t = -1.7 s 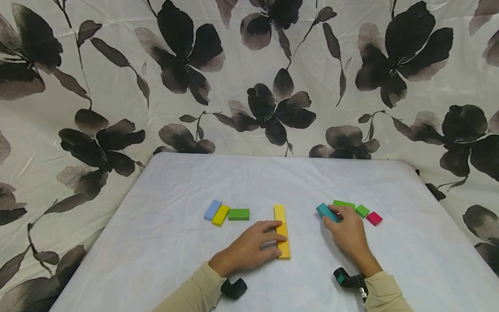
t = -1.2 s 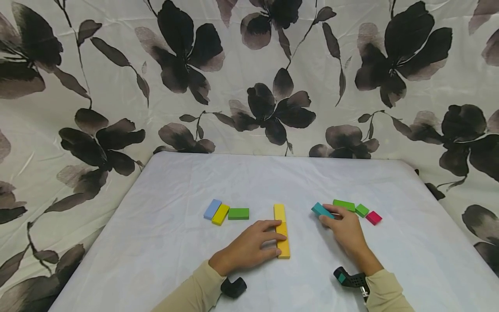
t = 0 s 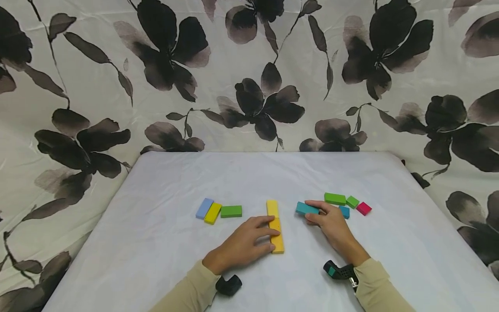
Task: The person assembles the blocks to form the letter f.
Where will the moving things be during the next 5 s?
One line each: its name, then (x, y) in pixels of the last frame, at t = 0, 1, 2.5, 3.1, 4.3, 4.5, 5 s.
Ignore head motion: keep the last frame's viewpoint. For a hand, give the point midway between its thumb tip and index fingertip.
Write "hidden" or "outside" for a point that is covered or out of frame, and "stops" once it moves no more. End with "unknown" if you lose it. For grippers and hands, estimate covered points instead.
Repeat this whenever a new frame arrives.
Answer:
teal rectangular block: (307, 210) (304, 210) (289, 201) (288, 203) stops
right hand: (298, 208) (295, 208) (281, 199) stops

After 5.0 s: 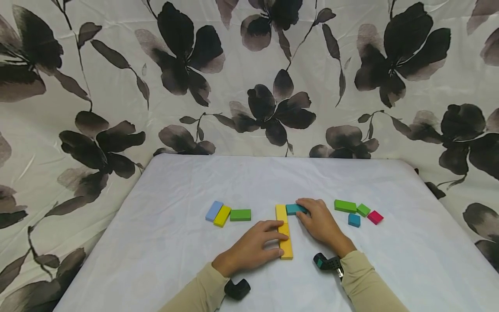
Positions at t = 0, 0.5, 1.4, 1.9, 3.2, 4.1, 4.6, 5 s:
right hand: (288, 206) (289, 207) (291, 207) (286, 215) (273, 229) stops

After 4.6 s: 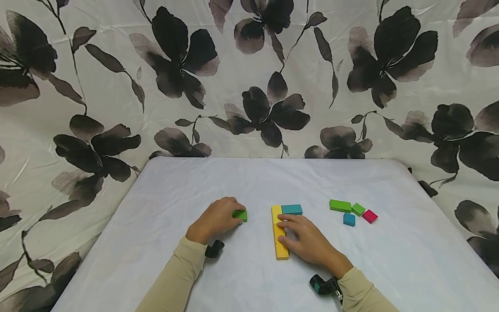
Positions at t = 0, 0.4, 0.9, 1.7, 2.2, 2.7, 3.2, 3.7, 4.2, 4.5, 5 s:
green rectangular block: (238, 216) (242, 214) (244, 210) (248, 210) (249, 210) (250, 210) (253, 211) (255, 212) (258, 210) (261, 211) (264, 211)
left hand: (237, 215) (241, 213) (244, 209) (248, 208) (248, 207) (248, 207) (251, 207) (254, 210) (257, 208) stops

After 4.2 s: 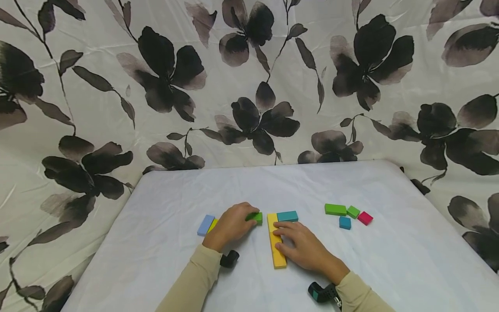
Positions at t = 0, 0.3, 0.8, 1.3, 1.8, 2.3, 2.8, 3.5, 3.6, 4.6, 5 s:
left hand: (251, 216) (253, 217) (254, 217) (254, 217) (251, 217) (249, 217) (250, 217) (250, 219) (250, 219) (229, 216) (216, 212)

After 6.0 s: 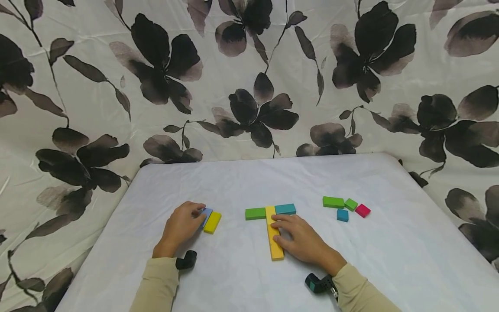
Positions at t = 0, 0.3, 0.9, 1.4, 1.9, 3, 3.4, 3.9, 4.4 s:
light blue rectangular block: (205, 218) (205, 218) (205, 216) (206, 217) (206, 216) (208, 208) (212, 207) (216, 206) (223, 206)
left hand: (199, 209) (200, 209) (201, 209) (202, 209) (203, 209) (202, 199) (205, 199) (210, 199) (215, 199)

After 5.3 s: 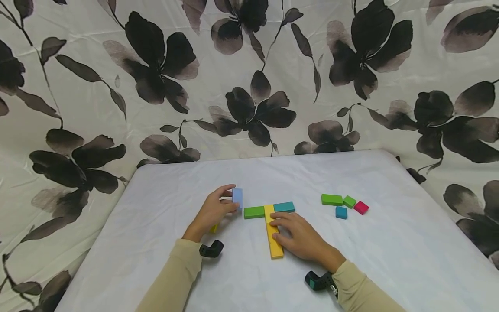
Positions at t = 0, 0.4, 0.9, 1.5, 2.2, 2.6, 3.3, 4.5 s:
light blue rectangular block: (237, 199) (241, 197) (247, 197) (254, 194) (262, 194) (265, 194) stops
left hand: (231, 194) (235, 193) (241, 193) (247, 191) (254, 189) (257, 189) stops

